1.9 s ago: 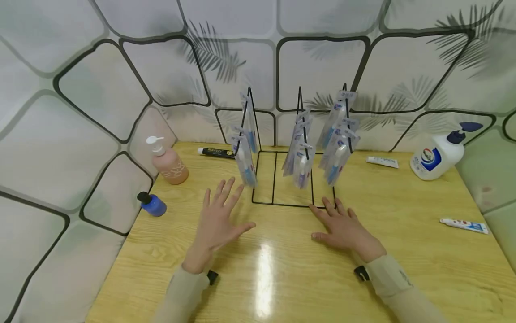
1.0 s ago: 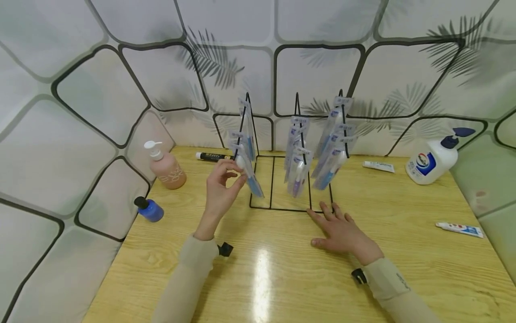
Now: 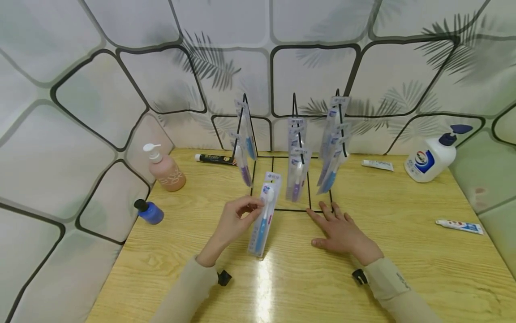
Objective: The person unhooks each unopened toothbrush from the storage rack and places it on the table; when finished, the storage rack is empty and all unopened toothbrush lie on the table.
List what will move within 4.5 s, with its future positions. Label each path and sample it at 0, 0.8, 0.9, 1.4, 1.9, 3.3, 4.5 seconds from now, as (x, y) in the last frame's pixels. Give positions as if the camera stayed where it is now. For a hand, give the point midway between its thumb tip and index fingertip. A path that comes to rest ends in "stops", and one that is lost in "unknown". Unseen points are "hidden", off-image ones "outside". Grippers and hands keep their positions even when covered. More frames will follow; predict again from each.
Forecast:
packaged blue toothbrush: (264, 215) (199, 218) (197, 217) (195, 217) hidden (193, 218) (193, 218)
packaged purple toothbrush: (243, 163) (243, 163) (243, 163) (243, 163) (243, 163) (259, 172) (208, 217)
left hand: (261, 208) (200, 204) (198, 204) (195, 204) (224, 183) (255, 180) (208, 209)

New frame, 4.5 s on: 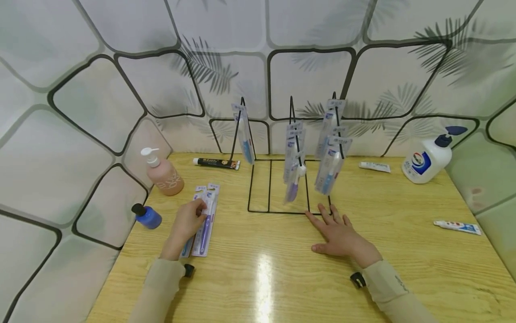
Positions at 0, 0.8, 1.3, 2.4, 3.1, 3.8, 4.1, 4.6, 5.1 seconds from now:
packaged blue toothbrush: (245, 135) (245, 135) (245, 135) (251, 139) (231, 203) (217, 222) stops
left hand: (206, 212) (206, 208) (230, 161) (249, 144) (231, 197) (217, 214) (216, 215) (218, 213) (271, 221)

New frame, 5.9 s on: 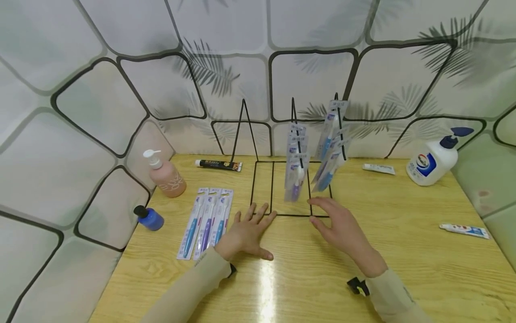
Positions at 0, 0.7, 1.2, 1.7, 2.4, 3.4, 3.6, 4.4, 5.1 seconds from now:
packaged purple toothbrush: (297, 179) (296, 182) (311, 188) (353, 217) (360, 222) (356, 221) stops
packaged purple toothbrush: hidden (292, 162) (292, 162) (292, 162) (292, 162) (292, 162) (292, 162) (288, 167) (305, 183)
right hand: (308, 210) (292, 191) (309, 197) (357, 216) (358, 208) (331, 212) (313, 208) (287, 184) (307, 201)

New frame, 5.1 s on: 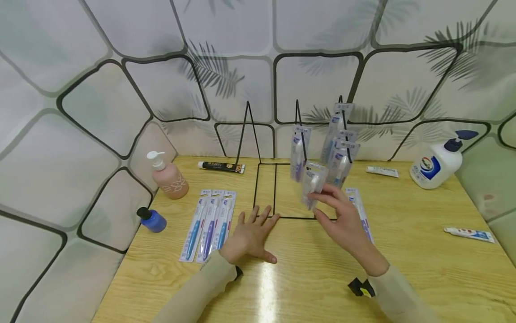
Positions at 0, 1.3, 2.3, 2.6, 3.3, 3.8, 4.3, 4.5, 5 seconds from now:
packaged purple toothbrush: (313, 186) (378, 223) (377, 228) stops
packaged purple toothbrush: (299, 153) (299, 153) (299, 153) (299, 153) (299, 153) (301, 159) (325, 187) (346, 204) (390, 221)
right hand: (311, 204) (377, 213) (370, 213) (338, 214) (295, 180) (296, 179) (325, 205) (348, 218) (392, 211)

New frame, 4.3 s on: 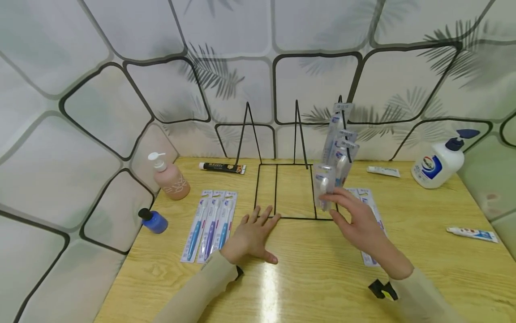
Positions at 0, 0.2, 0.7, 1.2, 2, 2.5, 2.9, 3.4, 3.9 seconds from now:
packaged purple toothbrush: (324, 187) (345, 204) (390, 221) (393, 227) stops
packaged blue toothbrush: (344, 166) (344, 166) (344, 166) (344, 166) (344, 166) (344, 166) (341, 173) (347, 174) (389, 192)
right hand: (325, 205) (348, 218) (393, 211) (393, 215) (389, 214) (349, 195) (333, 187) (341, 185) (394, 190)

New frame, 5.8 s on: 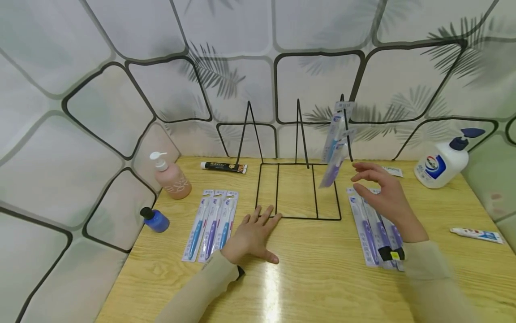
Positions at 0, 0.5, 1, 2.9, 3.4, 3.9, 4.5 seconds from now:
packaged purple toothbrush: (335, 161) (336, 166) (361, 168) hidden (422, 231) stops
right hand: (353, 183) (337, 177) (364, 178) unknown

